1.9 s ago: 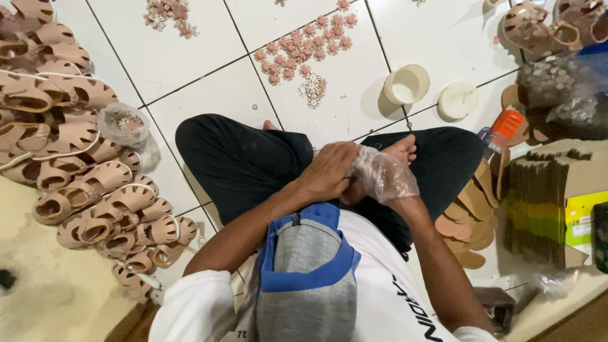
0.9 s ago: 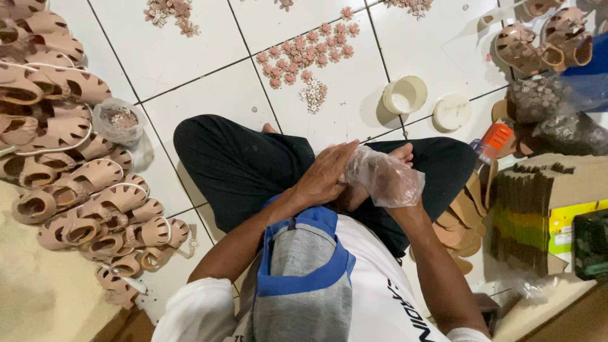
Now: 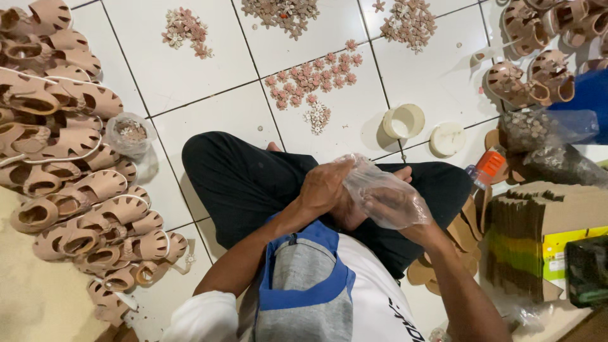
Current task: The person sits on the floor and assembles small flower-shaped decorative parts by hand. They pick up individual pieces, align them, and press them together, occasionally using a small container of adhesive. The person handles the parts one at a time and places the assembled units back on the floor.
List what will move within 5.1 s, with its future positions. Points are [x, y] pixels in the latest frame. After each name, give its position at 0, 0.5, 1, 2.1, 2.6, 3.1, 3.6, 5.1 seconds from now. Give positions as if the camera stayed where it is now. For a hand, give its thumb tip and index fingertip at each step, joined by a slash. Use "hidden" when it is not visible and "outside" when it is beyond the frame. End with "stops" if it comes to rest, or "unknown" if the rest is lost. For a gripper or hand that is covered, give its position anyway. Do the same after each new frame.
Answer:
clear plastic bag of pink discs: [382, 192] [387, 195] [383, 196] [374, 186] [279, 123] [103, 107] [129, 112] [131, 115]
left hand: [341, 178]/[351, 159] [368, 204]/[378, 165] [355, 186]/[364, 160] [353, 170]/[360, 151] [255, 115]/[249, 84] [96, 104]/[94, 105] [123, 150]/[65, 143] [442, 167]/[448, 142]
right hand: [369, 204]/[366, 197] [369, 201]/[369, 193] [372, 209]/[370, 199] [394, 217]/[388, 215] [365, 117]/[365, 112] [356, 88]/[356, 79] [435, 134]/[440, 127] unknown

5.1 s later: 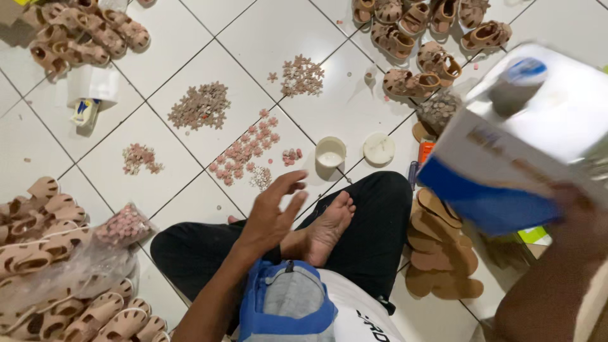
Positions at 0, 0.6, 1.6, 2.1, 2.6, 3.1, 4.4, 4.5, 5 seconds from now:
blue and white metal adhesive can: hidden [359, 241] [337, 186] [324, 159] [314, 156] [326, 151] [340, 146] [340, 150] [355, 165]
small round can cap: hidden [327, 219] [221, 215] [214, 227] [214, 226] [214, 227] [221, 226] [223, 224] [299, 140]
left hand: [301, 196]/[300, 174] [335, 221]/[321, 210] [208, 214]/[222, 204] [203, 229]/[212, 221] [204, 228]/[214, 218] [205, 228]/[215, 218] [213, 228]/[221, 218] [216, 226]/[224, 214] [298, 150]/[300, 135]

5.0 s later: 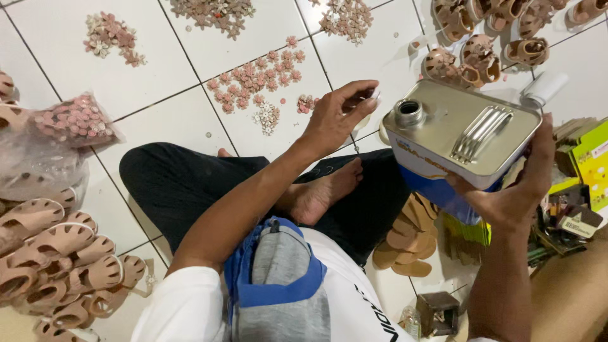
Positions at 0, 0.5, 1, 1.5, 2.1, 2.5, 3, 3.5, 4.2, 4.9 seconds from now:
blue and white metal adhesive can: [461, 147] [465, 148] [465, 153] [554, 135] [545, 102] outside [583, 81] [502, 91] stops
small round can cap: [373, 94] [419, 104] [433, 113] hidden hidden hidden hidden hidden hidden hidden
left hand: [372, 105]/[373, 88] [423, 114]/[429, 93] [416, 130]/[433, 105] [262, 155]/[261, 142] [249, 161]/[249, 158] [256, 158]/[255, 157] [254, 158]/[252, 154] [280, 142]/[286, 143] [264, 169]/[265, 180] [276, 157]/[270, 146]
right hand: [449, 174]/[543, 127] [457, 176]/[555, 129] [462, 186]/[561, 144] [587, 160]/outside [588, 114]/outside outside [585, 80]/outside [512, 104]/[521, 108] [289, 164]/[298, 171] [291, 175]/[294, 162]

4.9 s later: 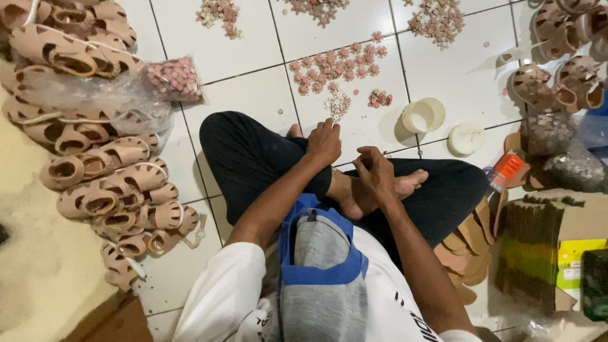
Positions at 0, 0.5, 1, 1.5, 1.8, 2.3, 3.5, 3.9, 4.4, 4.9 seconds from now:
pink flower-shaped piece: hidden hidden hidden [336, 113] [355, 122] [346, 137] [344, 136] [346, 135] [369, 131] [365, 126]
left hand: [344, 139]/[340, 129] [327, 106]/[325, 93] [329, 99]/[326, 87] [344, 116]/[342, 111] [354, 123]/[353, 118] [344, 132]/[346, 131] [339, 132]/[341, 131] [342, 132]/[343, 134] [364, 125]/[370, 133] [357, 124]/[367, 130]
right hand: [355, 159]/[361, 147] [354, 151]/[359, 137] [355, 155]/[358, 150] [359, 143]/[359, 137] [362, 130]/[364, 124] [408, 132]/[410, 121] [416, 121]/[429, 112] [418, 120]/[427, 121] [378, 129]/[386, 113] [370, 138]/[370, 127]

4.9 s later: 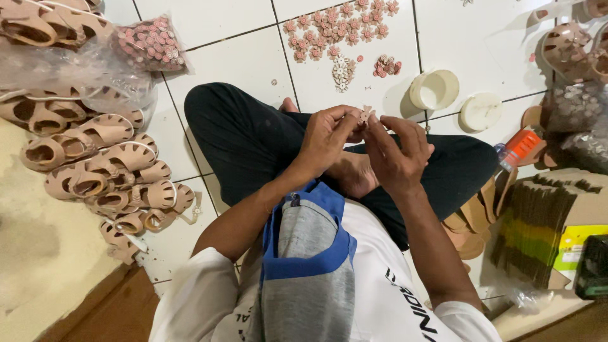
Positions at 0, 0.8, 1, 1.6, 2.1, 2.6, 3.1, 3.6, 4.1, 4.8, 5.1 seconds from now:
pink flower-shaped piece: [366, 115] [370, 117] [364, 118] [367, 120] [351, 120] [319, 114] [326, 94] [347, 114] [350, 121] [352, 124] [356, 125]
small pink flower-center disc: hidden hidden hidden hidden hidden hidden [377, 52] [364, 85] [348, 122] [351, 124] [355, 128]
left hand: [356, 113]/[368, 118] [362, 115]/[369, 123] [355, 114]/[366, 121] [359, 121]/[367, 126] [342, 119]/[351, 123] [309, 110]/[320, 116] [314, 91]/[327, 99] [337, 115]/[350, 117] [338, 122]/[352, 123] [339, 123]/[354, 129] [345, 129]/[358, 134]
right hand: [371, 129]/[372, 120] [368, 133]/[372, 122] [384, 139]/[397, 133] [368, 137]/[369, 122] [381, 126]/[396, 109] [362, 51]/[363, 31] [371, 69]/[382, 52] [356, 123]/[372, 105] [355, 131]/[370, 113] [371, 122]/[381, 101] [355, 130]/[368, 105]

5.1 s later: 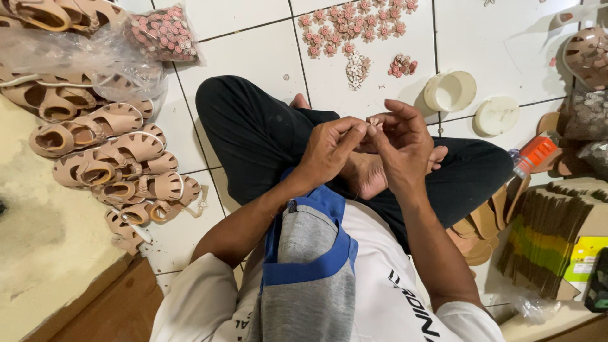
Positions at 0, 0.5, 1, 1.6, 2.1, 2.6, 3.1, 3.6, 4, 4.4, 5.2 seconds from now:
pink flower-shaped piece: [373, 123] [371, 132] [370, 137] [353, 113] [336, 80] [321, 49] [306, 20] stops
pink flower-shaped piece: hidden hidden hidden hidden hidden hidden hidden hidden [381, 94] [385, 106] [349, 110]
left hand: [362, 127]/[375, 133] [369, 134]/[368, 135] [366, 133]/[366, 133] [345, 107]/[345, 110] [339, 10]/[335, 15] outside/[318, 0] [363, 61]/[362, 43] [359, 75]/[356, 70] [373, 99]/[374, 91] [377, 98]/[376, 91] [346, 106]/[349, 103]
right hand: [372, 128]/[387, 104] [381, 132]/[393, 109] [382, 133]/[393, 110] [383, 135]/[403, 109] [389, 123]/[396, 108] [395, 112]/[399, 100] [395, 116]/[400, 104] [396, 118]/[401, 104] [384, 103]/[393, 88] [394, 110]/[408, 90] [434, 93]/[450, 86]

